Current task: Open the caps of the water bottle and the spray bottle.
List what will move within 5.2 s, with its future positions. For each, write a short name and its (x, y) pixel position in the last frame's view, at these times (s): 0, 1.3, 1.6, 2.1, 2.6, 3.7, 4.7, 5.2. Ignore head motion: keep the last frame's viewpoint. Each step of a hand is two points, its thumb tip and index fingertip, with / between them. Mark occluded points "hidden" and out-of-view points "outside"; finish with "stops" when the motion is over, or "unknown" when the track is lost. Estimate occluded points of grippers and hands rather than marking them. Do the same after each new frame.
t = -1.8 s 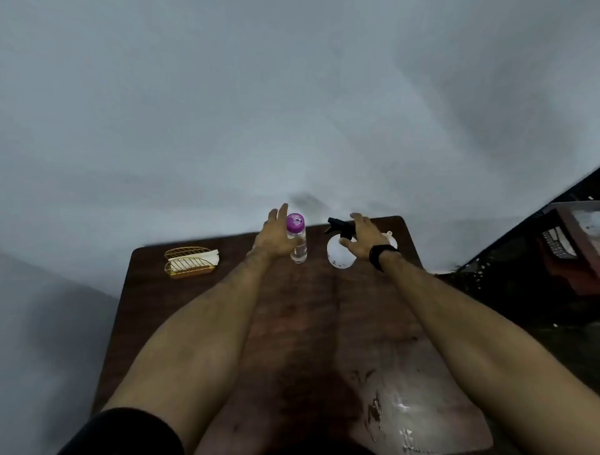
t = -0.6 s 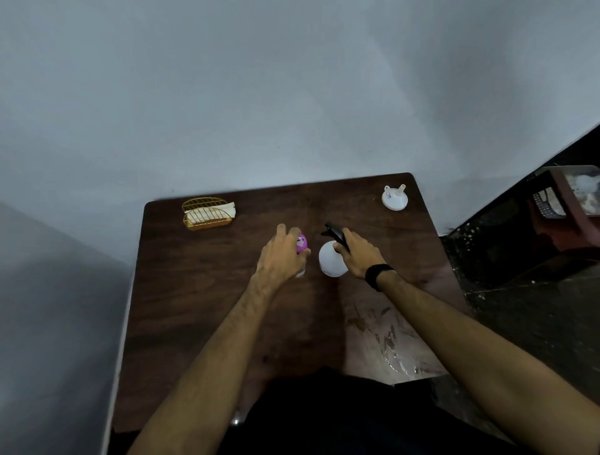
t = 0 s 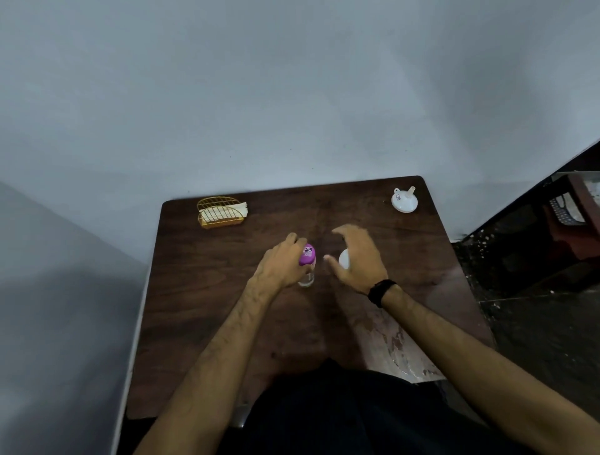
purple bottle cap: (307, 254) (305, 257) (307, 254) (309, 259) (309, 255) (248, 303) stops
white spray bottle: (345, 260) (345, 260) (345, 260) (345, 260) (345, 260) (345, 260) (358, 280) (361, 284)
black spray head with tube: hidden (360, 244) (360, 244) (360, 244) (360, 244) (360, 244) (362, 260) (366, 264)
left hand: (310, 267)/(305, 242) (307, 276)/(312, 231) (327, 258)/(297, 228) (307, 278)/(323, 232) (314, 265)/(311, 241) (257, 312)/(240, 298) (367, 267)/(363, 252) (372, 264)/(359, 259)
right hand: (327, 255)/(335, 231) (292, 272)/(298, 253) (299, 275)/(303, 257) (294, 273)/(299, 253) (297, 271)/(300, 260) (312, 290)/(322, 269) (353, 271)/(358, 262) (362, 273)/(356, 267)

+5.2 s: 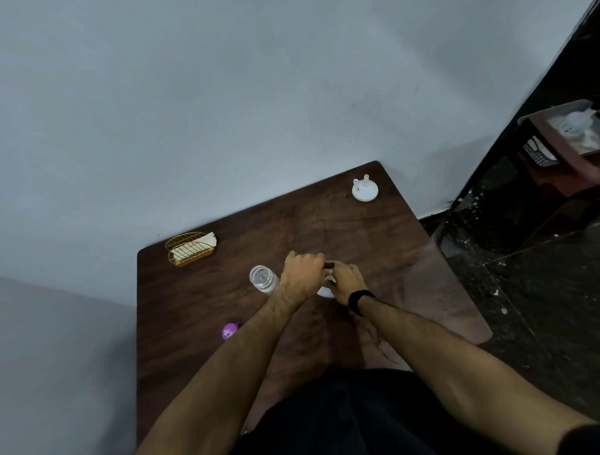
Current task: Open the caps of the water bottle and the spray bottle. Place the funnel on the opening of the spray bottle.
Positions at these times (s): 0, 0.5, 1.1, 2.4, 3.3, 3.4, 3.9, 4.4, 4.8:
white spray bottle: (326, 287) (326, 273) (347, 251) (336, 273) (335, 274) (332, 270) (323, 270) (317, 277) (315, 279)
black spray head with tube: (327, 265) (310, 266) (315, 269) (318, 254) (298, 225) (280, 211) (187, 286) (210, 352) (225, 360)
left hand: (330, 265)/(318, 263) (311, 249)/(301, 257) (323, 267)/(309, 257) (317, 257)/(320, 246) (311, 224)/(297, 226) (294, 209)/(279, 214) (181, 270)/(186, 273) (201, 348)/(205, 347) (210, 348)/(202, 369)
right hand: (327, 275)/(322, 270) (319, 269)/(321, 260) (329, 264)/(321, 255) (323, 264)/(323, 253) (330, 274)/(338, 262) (327, 272)/(334, 260) (318, 270)/(323, 259) (314, 278)/(318, 264) (313, 280)/(318, 266)

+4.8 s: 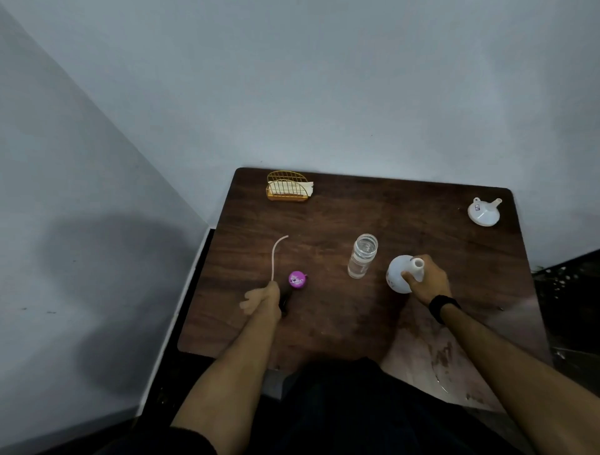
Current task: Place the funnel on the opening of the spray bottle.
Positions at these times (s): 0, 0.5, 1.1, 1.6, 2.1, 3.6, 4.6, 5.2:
white spray bottle: (403, 274) (403, 274) (428, 273) (439, 269) (441, 270) (433, 279) (436, 291) (437, 291)
white funnel: (484, 213) (484, 213) (484, 213) (482, 210) (474, 232) (446, 252) (431, 263) (430, 263)
left hand: (277, 284)/(260, 297) (351, 308)/(349, 299) (413, 294)/(408, 278) (433, 283)/(428, 254) (433, 275)/(425, 263) (422, 301)/(412, 266) (425, 301)/(419, 277) (428, 302)/(421, 277)
right hand: (404, 274)/(413, 264) (408, 272)/(414, 260) (464, 250)/(463, 249) (489, 220)/(498, 194) (487, 226)/(492, 227) (434, 262)/(448, 260) (433, 272)/(441, 261) (427, 275)/(437, 259)

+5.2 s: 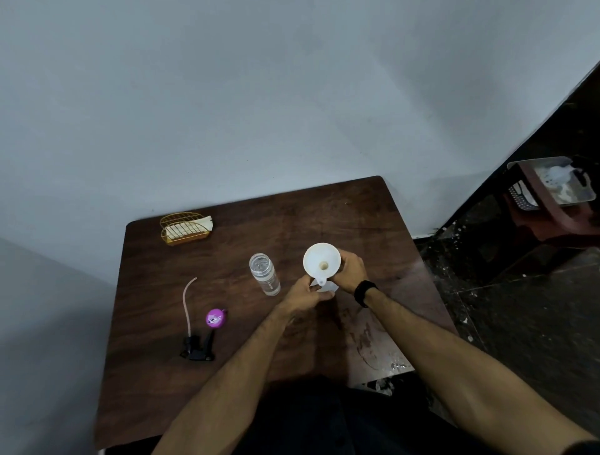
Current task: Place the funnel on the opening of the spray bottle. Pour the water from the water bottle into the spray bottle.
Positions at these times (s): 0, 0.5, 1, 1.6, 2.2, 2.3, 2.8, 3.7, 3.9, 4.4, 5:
clear water bottle: (265, 275) (265, 275) (265, 273) (284, 290) (358, 278) (358, 273) (381, 263) (382, 252) stops
left hand: (330, 296)/(322, 275) (296, 309)/(291, 309) (278, 272)/(264, 263) (289, 277)/(281, 268) (326, 290)/(304, 251) (334, 287)/(309, 248) (336, 275)/(313, 244) stops
right hand: (321, 273)/(327, 255) (326, 293)/(333, 271) (302, 322)/(306, 316) (271, 296)/(281, 270) (342, 280)/(358, 244) (347, 279)/(357, 239) (365, 274)/(348, 236) (370, 271)/(348, 238) stops

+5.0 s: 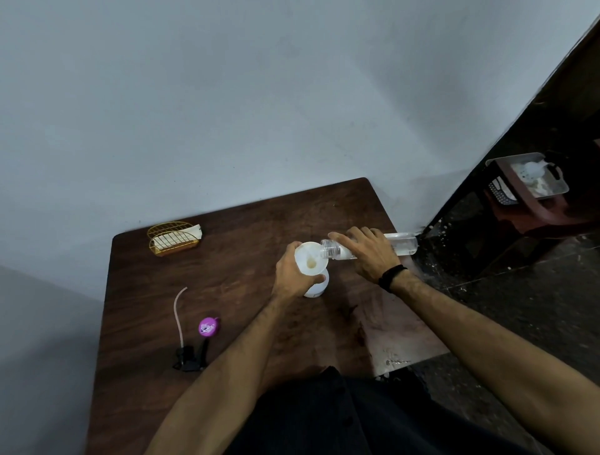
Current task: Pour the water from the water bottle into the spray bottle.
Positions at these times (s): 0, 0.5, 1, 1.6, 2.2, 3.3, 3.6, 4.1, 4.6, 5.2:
clear water bottle: (369, 247) (371, 246) (372, 245) (372, 244) (372, 242) (370, 237) (369, 234) (364, 231) (357, 229) (356, 245)
right hand: (362, 267)/(336, 238) (365, 266)/(339, 238) (363, 264)/(339, 238) (366, 262)/(338, 238) (367, 260)/(339, 237) (369, 255)/(336, 233) (367, 249)/(335, 232) (356, 243)/(331, 233) (342, 242)/(322, 237) (336, 256)/(324, 227)

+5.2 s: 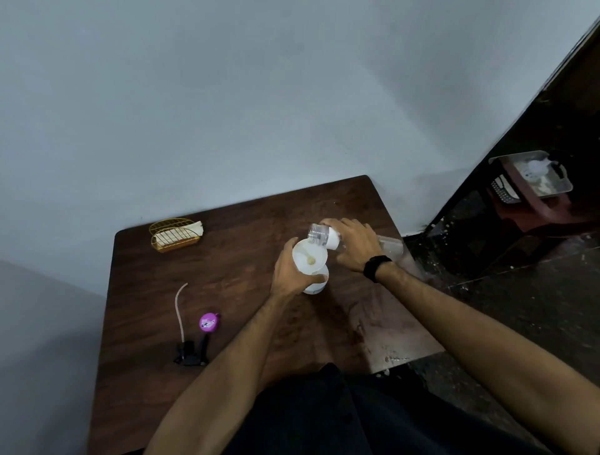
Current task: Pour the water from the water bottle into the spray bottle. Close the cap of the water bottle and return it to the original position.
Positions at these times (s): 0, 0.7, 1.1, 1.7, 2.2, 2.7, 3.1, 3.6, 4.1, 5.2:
clear water bottle: (355, 242) (288, 304) (257, 311) (246, 306) (233, 295) (245, 300) (247, 303) (248, 300) (250, 299) (253, 299)
purple bottle cap: (208, 323) (204, 322) (202, 321) (194, 323) (186, 281) (216, 280) (227, 283) (234, 276) stops
left hand: (328, 276)/(297, 240) (228, 316)/(208, 305) (218, 332)/(206, 308) (210, 324)/(206, 313) (211, 282)/(208, 266) (238, 287)/(225, 270) (251, 288)/(233, 258) (253, 283)/(234, 261) (255, 283)/(228, 260) (253, 284)/(231, 276)
right hand: (335, 253)/(324, 224) (284, 317)/(275, 287) (251, 330)/(248, 297) (230, 321)/(237, 290) (220, 311)/(224, 282) (230, 311)/(234, 280) (238, 315)/(236, 282) stops

